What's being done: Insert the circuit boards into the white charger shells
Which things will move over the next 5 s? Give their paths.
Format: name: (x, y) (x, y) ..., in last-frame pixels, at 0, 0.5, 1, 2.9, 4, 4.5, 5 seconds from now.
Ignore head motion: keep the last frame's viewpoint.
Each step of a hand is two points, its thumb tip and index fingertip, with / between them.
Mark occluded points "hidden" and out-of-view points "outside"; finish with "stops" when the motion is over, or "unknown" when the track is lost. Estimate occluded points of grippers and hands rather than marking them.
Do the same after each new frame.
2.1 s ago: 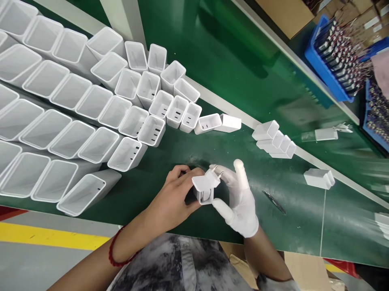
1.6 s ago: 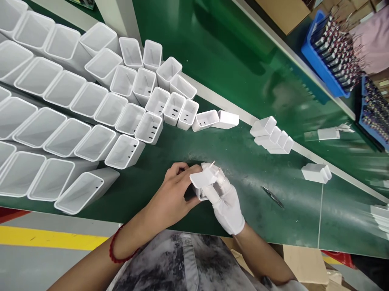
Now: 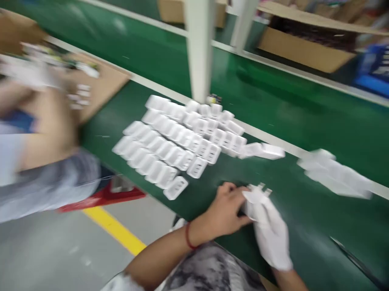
white charger with two-pin plug cap: (254, 204) (253, 205) (251, 207) hidden outside stops
white charger shell: (272, 151) (272, 151) (272, 151) (278, 149) (248, 194) (254, 198) (259, 197)
green circuit board with white plug cap: (214, 99) (214, 99) (214, 99) (214, 99) (336, 136) (334, 174) (331, 235)

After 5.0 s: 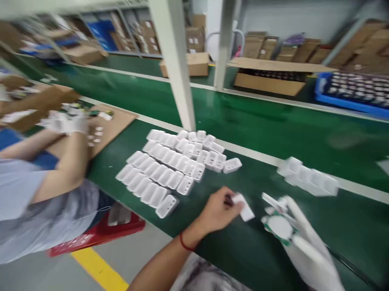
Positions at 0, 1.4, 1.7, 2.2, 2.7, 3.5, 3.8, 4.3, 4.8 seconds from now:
white charger shell: (243, 207) (241, 221) (241, 212) (242, 212) (241, 212) (240, 210) stops
green circuit board with white plug cap: (280, 226) (258, 213) (260, 214) (244, 207) (241, 203) stops
left hand: (244, 204)/(240, 198) (241, 230)/(238, 214) (253, 240)/(236, 206) (239, 222)/(243, 203) (236, 221)/(243, 202) (237, 221)/(242, 206) (237, 221)/(242, 205) (239, 220)/(242, 202) (239, 219)/(243, 201)
right hand: (295, 224)/(286, 198) (262, 229)/(295, 193) (265, 233)/(304, 195) (248, 226)/(273, 188) (247, 222)/(268, 189) (243, 216)/(251, 188) (245, 213)/(243, 197) (244, 207)/(243, 196) (244, 210)/(247, 196)

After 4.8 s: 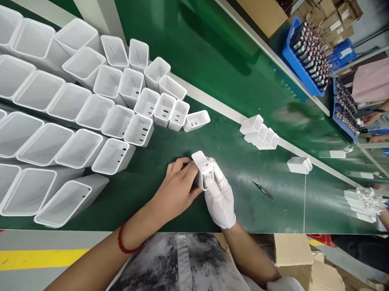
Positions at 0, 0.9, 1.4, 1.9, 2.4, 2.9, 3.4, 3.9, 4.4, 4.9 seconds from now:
white charger shell: (205, 179) (206, 177) (213, 189) (241, 193) (286, 81) (297, 106) (308, 131) stops
white charger shell: (197, 120) (197, 120) (197, 120) (197, 120) (197, 120) (196, 119) (194, 177) (200, 180) (201, 182) (202, 198)
green circuit board with white plug cap: hidden outside outside outside outside outside (214, 24) hidden (236, 213) (242, 205)
left hand: (198, 184)/(205, 165) (199, 182)/(204, 164) (212, 188)/(216, 167) (221, 202)/(222, 172) (195, 186)/(201, 171) (193, 131)/(196, 124) (190, 193)/(194, 182) (199, 189)/(199, 162) (205, 194)/(202, 169) (212, 215)/(195, 198)
right hand: (207, 177)/(210, 159) (210, 169)/(207, 155) (210, 186)/(211, 162) (244, 171)/(223, 166) (255, 91)/(265, 74) (245, 78)/(254, 56) (197, 58)/(198, 52) (274, 141)/(250, 122) (224, 208)/(252, 157) (237, 202)/(244, 160)

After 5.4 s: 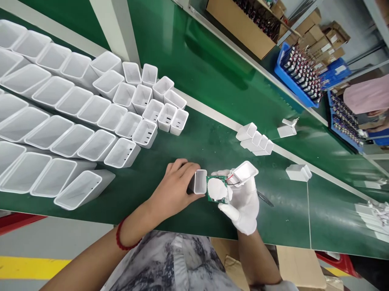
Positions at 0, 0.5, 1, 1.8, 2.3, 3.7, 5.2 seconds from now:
green circuit board with white plug cap: (218, 189) (206, 181) (203, 179) stops
right hand: (220, 204)/(233, 171) (207, 198)/(218, 169) (203, 197)/(214, 169) (203, 197)/(212, 173) (203, 195)/(209, 172) stops

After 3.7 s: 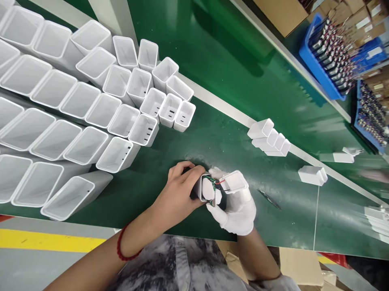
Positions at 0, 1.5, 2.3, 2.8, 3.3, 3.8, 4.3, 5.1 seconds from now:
green circuit board with white plug cap: (210, 190) (210, 191) (209, 190) (208, 188) (208, 187) (210, 184) (209, 184) (209, 181)
right hand: (210, 203)/(219, 177) (209, 202)/(217, 179) (216, 212)/(231, 166) (210, 193)/(221, 164) (217, 192)/(226, 163) (205, 188)/(210, 167) (209, 186)/(210, 167) (205, 177)/(207, 163)

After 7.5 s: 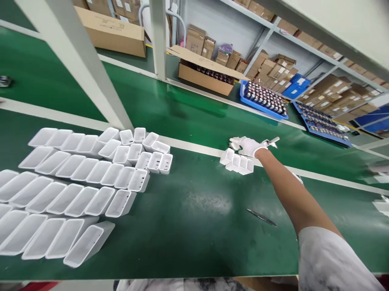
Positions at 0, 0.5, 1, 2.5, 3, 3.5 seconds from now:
white charger shell: (166, 162) (166, 162) (186, 193) (188, 211) stops
green circuit board with white plug cap: (235, 145) (255, 134) hidden (193, 207) (190, 208) (187, 208)
right hand: (236, 147)/(233, 139) (250, 144)/(252, 126) unknown

